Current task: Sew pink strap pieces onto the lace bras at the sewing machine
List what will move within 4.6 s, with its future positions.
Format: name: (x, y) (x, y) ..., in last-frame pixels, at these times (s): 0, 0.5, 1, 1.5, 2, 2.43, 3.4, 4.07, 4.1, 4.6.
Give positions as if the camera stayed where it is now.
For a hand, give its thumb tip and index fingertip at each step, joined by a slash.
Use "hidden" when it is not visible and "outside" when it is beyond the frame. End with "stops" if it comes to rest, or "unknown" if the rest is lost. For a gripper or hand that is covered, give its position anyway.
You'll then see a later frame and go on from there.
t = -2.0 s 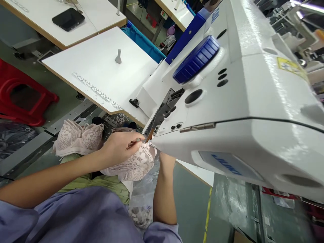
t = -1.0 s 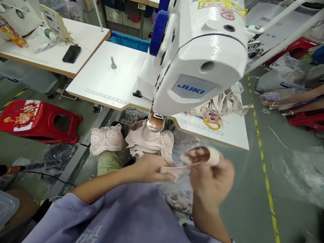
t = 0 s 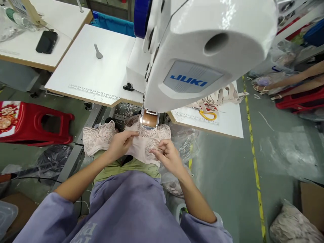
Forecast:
pink lace bra: (147, 148) (145, 158) (145, 156) (146, 164) (146, 165) (143, 164) (147, 156) (149, 157) (149, 157) (153, 142)
left hand: (132, 136)/(136, 135) (140, 150)/(138, 155) (137, 147)/(142, 143) (139, 152)/(142, 153) (141, 149)/(139, 152) (142, 145)/(141, 149) (145, 146)/(146, 145) (145, 144)/(143, 145) (145, 144)/(142, 146) (141, 128)/(147, 124)
right hand: (154, 150)/(159, 147) (143, 154)/(143, 153) (149, 147)/(148, 149) (142, 161)/(139, 162) (141, 156)/(138, 157) (144, 155)/(138, 153) (150, 144)/(149, 149) (149, 148)/(146, 147) (149, 148)/(146, 147) (154, 122)/(158, 129)

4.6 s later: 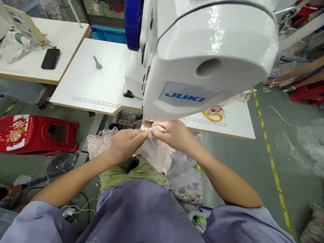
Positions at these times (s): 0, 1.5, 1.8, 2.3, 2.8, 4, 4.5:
pink lace bra: (156, 151) (161, 144) (163, 141) (164, 141) (163, 141) (158, 152) (116, 171)
left hand: (143, 137)/(148, 133) (143, 137)/(150, 129) (143, 134)/(146, 135) (145, 134)/(146, 136) (145, 134)/(149, 131) (148, 140)/(144, 146) (106, 148)/(108, 156)
right hand: (156, 130)/(160, 138) (161, 128)/(166, 136) (158, 122)/(156, 118) (157, 122)/(155, 116) (161, 123)/(154, 122) (158, 142)/(159, 145) (115, 155)/(116, 155)

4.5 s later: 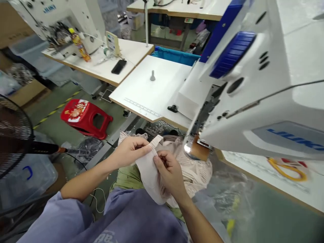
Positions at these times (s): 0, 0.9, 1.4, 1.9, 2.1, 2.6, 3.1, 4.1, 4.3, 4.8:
pink lace bra: (153, 172) (162, 173) (170, 174) (184, 183) (184, 183) (185, 186) (186, 185) (180, 183) (178, 181) (177, 181)
red and yellow scissors: (286, 167) (286, 167) (286, 167) (287, 158) (274, 161) (263, 174) outside (196, 189) (195, 194) (192, 187)
left hand: (153, 148)/(149, 156) (165, 154)/(163, 161) (173, 157)/(169, 163) (178, 158)/(170, 165) (178, 158)/(171, 165) (180, 160)/(177, 167) (180, 155)/(175, 161) (178, 160)/(176, 167) stops
right hand: (155, 158)/(153, 158) (164, 166)/(164, 163) (171, 162)/(167, 159) (295, 167)/(303, 155) (273, 168)/(288, 163) (262, 177)/(269, 174) outside (191, 191)/(192, 180) (188, 197)/(194, 184) (184, 188)/(186, 175)

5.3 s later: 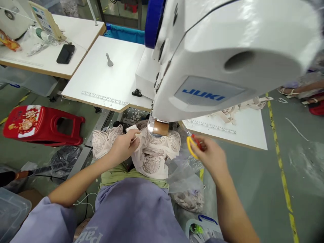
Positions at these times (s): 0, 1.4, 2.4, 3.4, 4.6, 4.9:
pink lace bra: (149, 161) (170, 144) (168, 141) (170, 142) (162, 162) (161, 165)
red and yellow scissors: (192, 142) (210, 121) stops
left hand: (138, 140)/(141, 137) (156, 134)/(158, 128) (152, 131)/(154, 126) (157, 136)/(160, 131) (158, 161)/(155, 155) (150, 152)/(148, 155)
right hand: (189, 143)/(191, 137) (168, 120)/(170, 122) (167, 114)/(166, 117) (172, 113)/(170, 114) (161, 156)/(159, 158) (156, 175)/(154, 173)

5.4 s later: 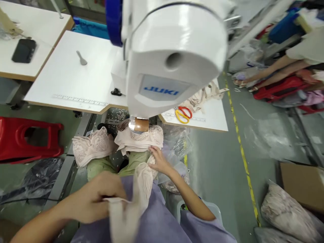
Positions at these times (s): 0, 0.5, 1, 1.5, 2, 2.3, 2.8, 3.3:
pink lace bra: (139, 192) (142, 175) (144, 176) (137, 184) (125, 185) (132, 180) (133, 175) (136, 170)
pink strap piece: hidden hidden (197, 100) (147, 162) (157, 152) (140, 156) (141, 152) (142, 149)
left hand: (124, 196)/(127, 202) (135, 159)/(132, 150) (148, 164)/(139, 170) (148, 171)/(150, 163) (136, 171)/(126, 176) (141, 159)/(130, 167) (141, 156)/(129, 163) (139, 158)/(135, 162)
right hand: (147, 163)/(148, 150) (149, 165)/(156, 173) (197, 104)/(195, 103) (151, 173)/(150, 173) (177, 138)/(177, 137) (151, 148)/(137, 152) (146, 145)/(144, 146) (140, 152)/(136, 154)

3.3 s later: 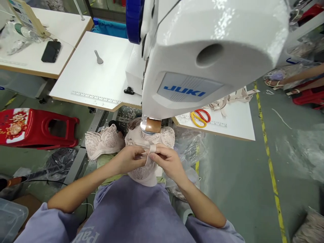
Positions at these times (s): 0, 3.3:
pink lace bra: (144, 170) (154, 142)
pink strap piece: (152, 150) (171, 133)
left hand: (148, 159)/(143, 162) (146, 131)/(150, 129)

